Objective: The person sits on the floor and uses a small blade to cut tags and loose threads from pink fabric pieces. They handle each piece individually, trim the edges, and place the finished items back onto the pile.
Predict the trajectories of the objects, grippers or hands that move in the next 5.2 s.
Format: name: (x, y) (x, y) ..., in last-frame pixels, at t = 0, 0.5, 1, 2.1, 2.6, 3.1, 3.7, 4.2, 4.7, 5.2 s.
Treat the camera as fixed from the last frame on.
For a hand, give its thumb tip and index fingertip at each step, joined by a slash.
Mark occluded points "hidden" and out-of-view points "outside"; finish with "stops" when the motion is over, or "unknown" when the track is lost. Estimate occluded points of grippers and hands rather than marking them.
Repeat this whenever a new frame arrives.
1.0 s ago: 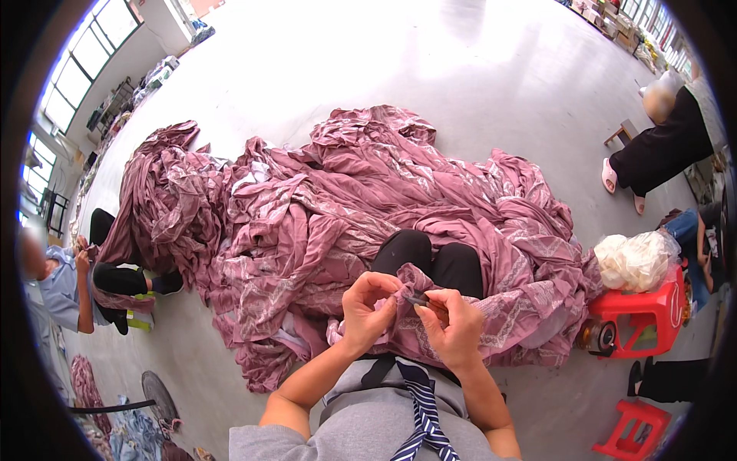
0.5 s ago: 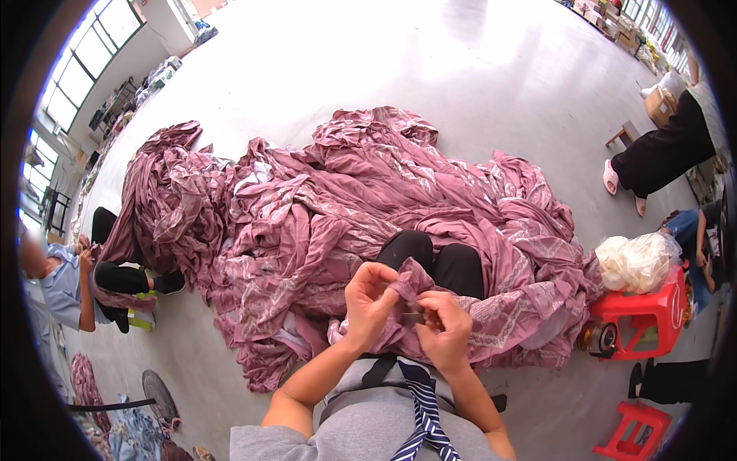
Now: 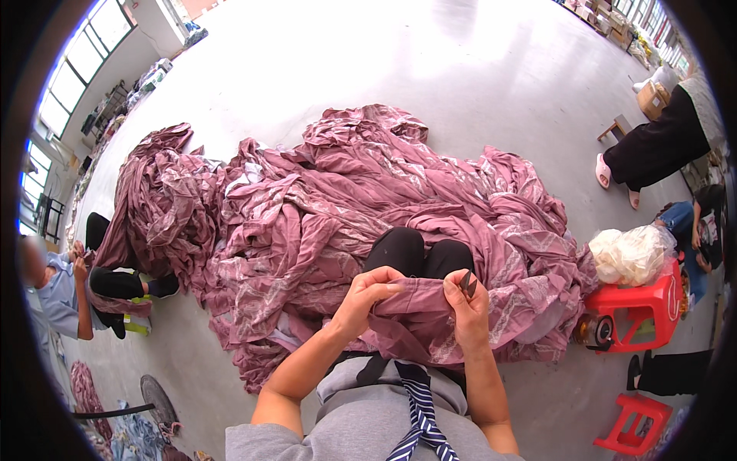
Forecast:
small black thread snips: (466, 286) (441, 295) (441, 297) (436, 302) (438, 302) (459, 294) (566, 253) (500, 288) (438, 274) (432, 295)
pink patterned fabric piece: (419, 309) (415, 308) (415, 306) (415, 311) (416, 310) (425, 310) (480, 290) (529, 303) stops
pink patterned fabric piece: hidden hidden hidden hidden hidden hidden (361, 332) (360, 336) (393, 283) (397, 310)
left hand: (393, 286)/(404, 289) (398, 279)/(412, 281) (400, 281)/(412, 282) (402, 285)/(415, 291) (405, 289)/(417, 290) (409, 295)/(417, 296) (377, 258)/(383, 253) (342, 317)/(340, 319) (383, 316)/(383, 310) (389, 302)/(388, 285)
right hand: (446, 281)/(445, 288) (436, 305)/(452, 291) (432, 304)/(447, 291) (430, 306)/(446, 292) (431, 310)/(449, 294) (434, 306)/(446, 276) (550, 248)/(556, 245) (489, 281)/(491, 273) (437, 268)/(422, 273) (408, 303)/(408, 298)

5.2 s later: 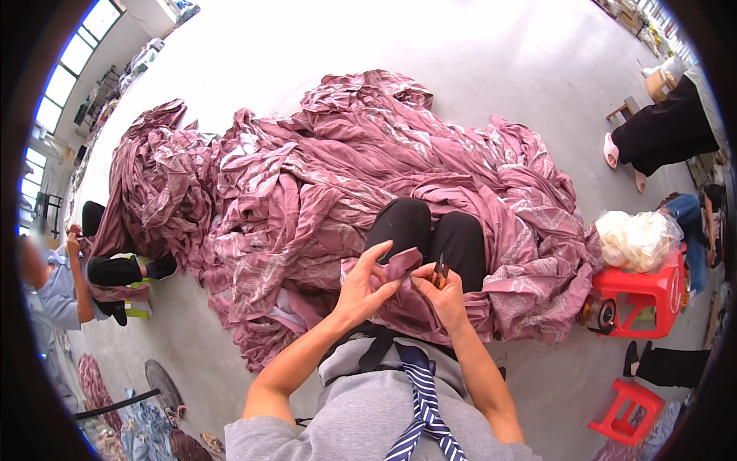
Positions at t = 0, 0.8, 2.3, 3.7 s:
small black thread snips: (440, 272) (423, 275) (424, 290) (466, 285)
pink patterned fabric piece: (403, 288) (397, 313) (399, 299) (418, 304)
left hand: (395, 279)/(393, 261) (402, 318)/(408, 307) (397, 282)/(398, 275) (399, 280)/(411, 283)
right hand: (415, 279)/(414, 275) (415, 272)/(413, 257) (420, 298)/(431, 284) (448, 277)/(450, 277)

